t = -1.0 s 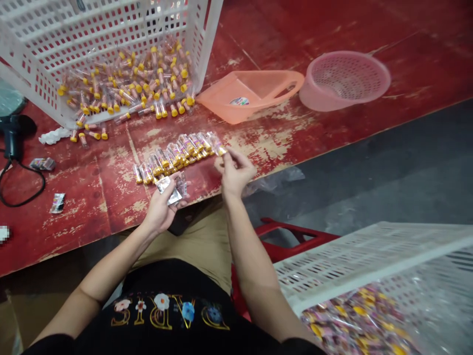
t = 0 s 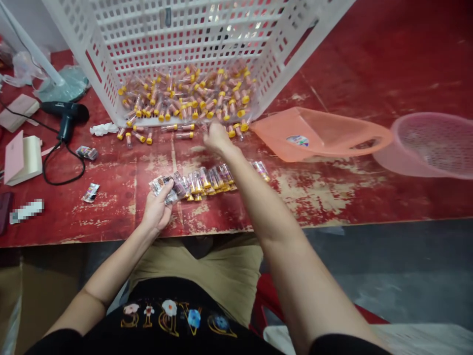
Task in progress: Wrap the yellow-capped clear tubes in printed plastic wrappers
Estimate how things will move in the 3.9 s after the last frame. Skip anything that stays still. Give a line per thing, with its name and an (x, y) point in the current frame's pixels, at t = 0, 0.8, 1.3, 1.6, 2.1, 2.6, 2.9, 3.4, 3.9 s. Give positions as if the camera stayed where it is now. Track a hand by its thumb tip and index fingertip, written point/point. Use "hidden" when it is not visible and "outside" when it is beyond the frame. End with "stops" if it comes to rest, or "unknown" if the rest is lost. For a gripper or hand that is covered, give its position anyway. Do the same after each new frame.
bunch of printed plastic wrappers: (166, 188) (198, 220) (183, 213) (186, 215) (204, 221) (209, 232) (208, 231) (209, 221) (189, 211)
yellow-capped clear tube: hidden (258, 224) (248, 233) (243, 241) (235, 234) (236, 235) (235, 235) (232, 225) (256, 169)
printed plastic wrapper: hidden (229, 220) (203, 213) (211, 218) (230, 227) (234, 231) (233, 231) (232, 222) (255, 167)
left hand: (177, 181)/(172, 180) (225, 223)/(214, 222) (198, 207)/(192, 216) (205, 212)/(196, 219) (230, 227)/(219, 220) (238, 241)/(229, 207) (238, 240)/(228, 207) (236, 230)/(227, 201) (197, 199)/(201, 196)

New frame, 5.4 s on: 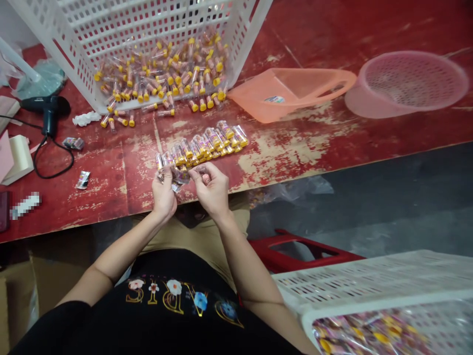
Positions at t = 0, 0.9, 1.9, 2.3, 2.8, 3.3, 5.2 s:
bunch of printed plastic wrappers: (171, 178) (168, 181) (169, 179) (177, 182) (181, 179) (188, 186) (157, 178)
yellow-capped clear tube: (203, 176) (209, 177) (217, 179) (215, 186) (206, 182) (211, 182) hidden
printed plastic wrapper: (183, 176) (187, 180) (187, 168) (198, 174) (201, 172) (207, 178) hidden
left hand: (167, 162)/(172, 163) (184, 172)/(178, 177) (177, 162)/(174, 177) (190, 166)/(184, 176) (202, 172)/(197, 170) (212, 182)/(206, 168) (163, 171)/(161, 152)
right hand: (190, 171)/(192, 176) (191, 173)/(193, 168) (216, 178)/(214, 162) (211, 196)/(214, 185) (217, 202)/(213, 182) (221, 194)/(218, 181) (164, 111)/(161, 112)

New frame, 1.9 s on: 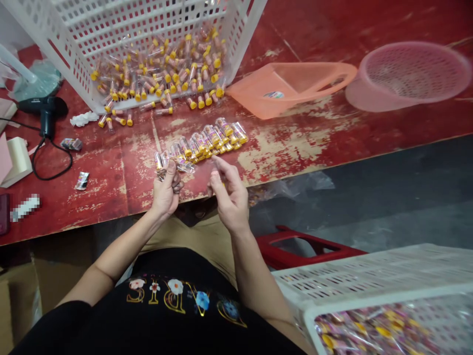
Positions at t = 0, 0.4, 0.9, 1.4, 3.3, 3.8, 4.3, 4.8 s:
bunch of printed plastic wrappers: (168, 178) (175, 181) (179, 178) (187, 185) (156, 177) (151, 176) (170, 180) (168, 180)
yellow-capped clear tube: (215, 177) (213, 185) (204, 181) (208, 180) hidden hidden hidden hidden
yellow-capped clear tube: (164, 110) (164, 110) (164, 110) (164, 110) (161, 113) (182, 158) (219, 181) (215, 189)
printed plastic wrapper: (185, 167) (196, 173) (200, 170) (205, 176) hidden hidden hidden hidden
printed plastic wrapper: hidden hidden hidden hidden hidden (164, 164) (192, 176) (188, 174)
left hand: (174, 161)/(172, 177) (188, 164)/(183, 175) (200, 170)/(196, 168) (211, 180)/(204, 166) (161, 170)/(159, 151) (163, 167)/(157, 151) (188, 169)/(182, 173) (180, 166)/(177, 174)
right hand: (214, 176)/(212, 160) (210, 194)/(213, 183) (216, 200)/(211, 180) (220, 192)/(217, 179) (161, 110)/(159, 111) (165, 166)/(174, 166) (202, 172)/(202, 181) (209, 194)/(219, 180)

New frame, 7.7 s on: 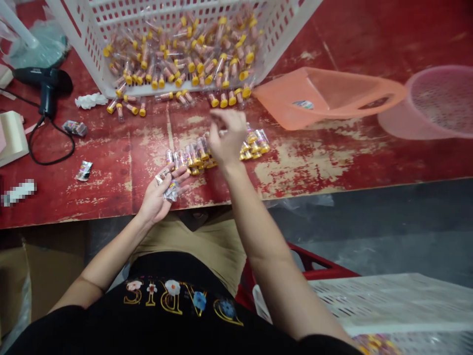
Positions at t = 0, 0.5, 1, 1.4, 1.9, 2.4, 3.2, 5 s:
bunch of printed plastic wrappers: (169, 184) (149, 175) (181, 190) (190, 193) (197, 196) (202, 204) (210, 196) (157, 180)
yellow-capped clear tube: hidden (171, 111) (225, 185) (245, 194) (252, 188) (259, 206) (234, 197) hidden
printed plastic wrapper: hidden hidden (204, 167) (220, 185) (217, 189) (219, 187) (231, 192) hidden
left hand: (173, 175)/(175, 165) (151, 158)/(152, 159) (191, 172)/(186, 176) (206, 178)/(199, 170) (219, 182)/(203, 189) (218, 177)/(206, 184) (244, 204)/(224, 176) (164, 163)/(161, 164)
right hand: (209, 120)/(202, 115) (166, 123)/(167, 123) (200, 180)/(206, 181) (218, 192)/(220, 196) (243, 187)/(229, 189) (269, 217)/(262, 191) (244, 212)/(251, 203) (167, 92)/(173, 95)

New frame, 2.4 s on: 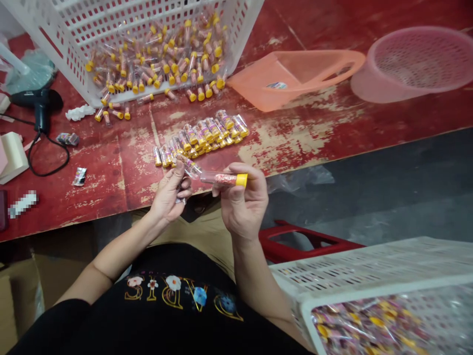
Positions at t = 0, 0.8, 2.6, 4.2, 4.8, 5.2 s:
bunch of printed plastic wrappers: (180, 187) (184, 179) (142, 174) (188, 175) (178, 172) (179, 186)
yellow-capped clear tube: (225, 179) (205, 176) hidden hidden hidden hidden
yellow-capped clear tube: hidden hidden (147, 95) hidden (233, 169) (246, 171)
left hand: (188, 160)/(183, 170) (210, 179)/(197, 160) (145, 156)/(145, 159) (203, 161)/(186, 173) (197, 158)/(186, 170) (188, 158)/(179, 169)
right hand: (233, 187)/(227, 167) (216, 188)/(215, 177) (144, 96)/(150, 98) unknown

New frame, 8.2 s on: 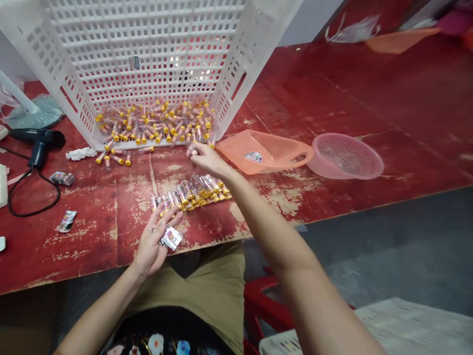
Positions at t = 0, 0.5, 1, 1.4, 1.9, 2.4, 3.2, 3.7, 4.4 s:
bunch of printed plastic wrappers: (171, 238) (196, 252) (192, 247) (187, 248) (194, 251) (197, 259) hidden hidden hidden
yellow-capped clear tube: (193, 151) (241, 257) (250, 261) (245, 255) (246, 260) (233, 260) (246, 267) (232, 258) (253, 262)
printed plastic wrapper: hidden hidden hidden (212, 235) (212, 244) (212, 242) (213, 245) (219, 241) (232, 249)
left hand: (170, 222)/(164, 204) (193, 233)/(190, 217) (187, 228)/(187, 217) (183, 226)/(186, 219) (218, 241)/(204, 241) (213, 239)/(197, 240) (215, 236)/(204, 228) (217, 234)/(205, 233) (221, 239)/(209, 239)
right hand: (186, 162)/(183, 163) (216, 244)/(217, 246) (226, 244)/(221, 246) (221, 240)/(223, 244) (224, 243)/(220, 248) (232, 271)/(238, 261) (257, 274)/(249, 263) (223, 253)/(218, 249) (256, 268)/(257, 247)

